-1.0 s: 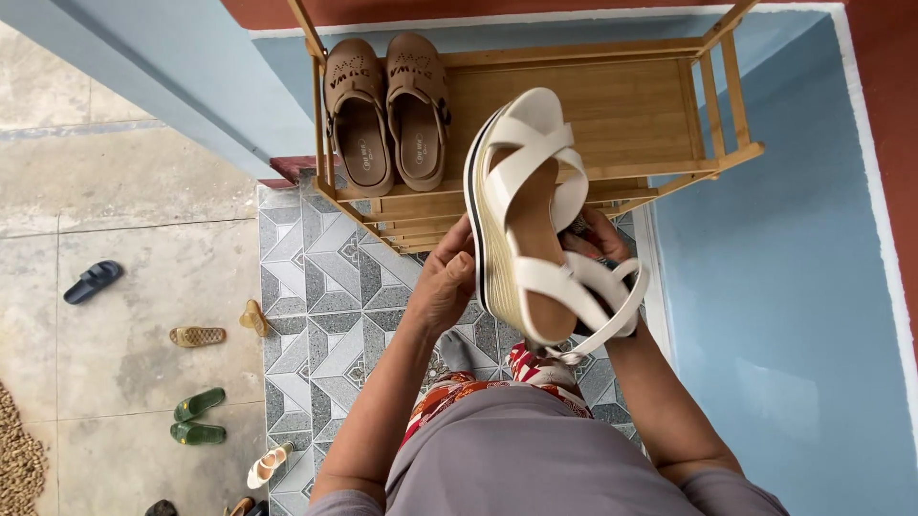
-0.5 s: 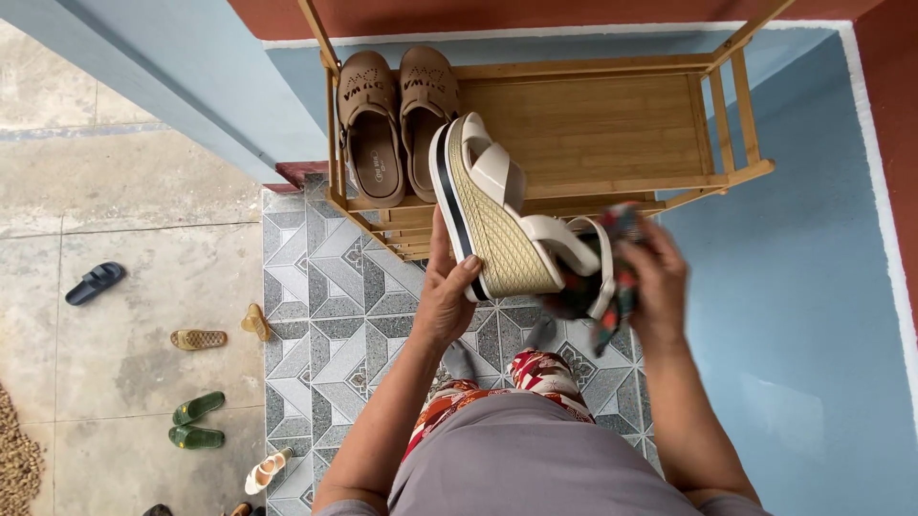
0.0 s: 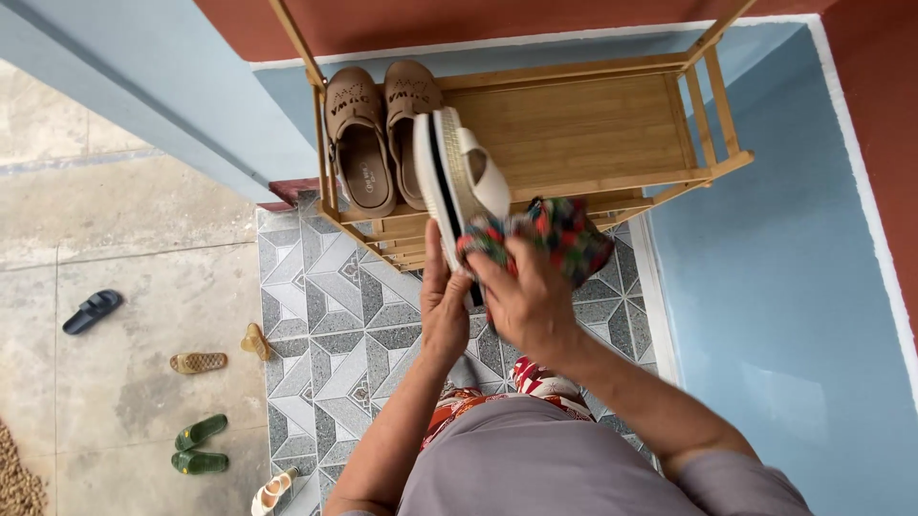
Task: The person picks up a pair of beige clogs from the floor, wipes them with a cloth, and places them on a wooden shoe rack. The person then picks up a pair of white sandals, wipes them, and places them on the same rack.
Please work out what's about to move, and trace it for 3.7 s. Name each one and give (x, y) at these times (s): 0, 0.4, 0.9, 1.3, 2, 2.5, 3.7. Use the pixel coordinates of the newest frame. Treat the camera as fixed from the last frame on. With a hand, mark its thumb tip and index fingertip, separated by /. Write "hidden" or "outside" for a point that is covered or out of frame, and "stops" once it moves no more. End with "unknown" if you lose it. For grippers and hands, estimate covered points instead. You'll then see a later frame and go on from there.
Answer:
white wedge sandal: (459, 193) (450, 210) (457, 206) (474, 211) (456, 220) (464, 216) (488, 142)
multicolored knitted cloth: (552, 239) (550, 304) (592, 319) (516, 327) (526, 296) (596, 324) (487, 265)
left hand: (465, 264)/(427, 224) (417, 255)/(401, 220) (404, 254)/(450, 238) (426, 244)/(434, 213) (416, 257)/(431, 236) (416, 245)/(453, 233) (470, 185)/(466, 174)
right hand: (488, 272)/(475, 251) (553, 292)/(561, 269) (591, 313)/(605, 281) (513, 348)/(489, 339) (527, 295)/(499, 274) (623, 294)/(614, 305) (469, 206)/(482, 170)

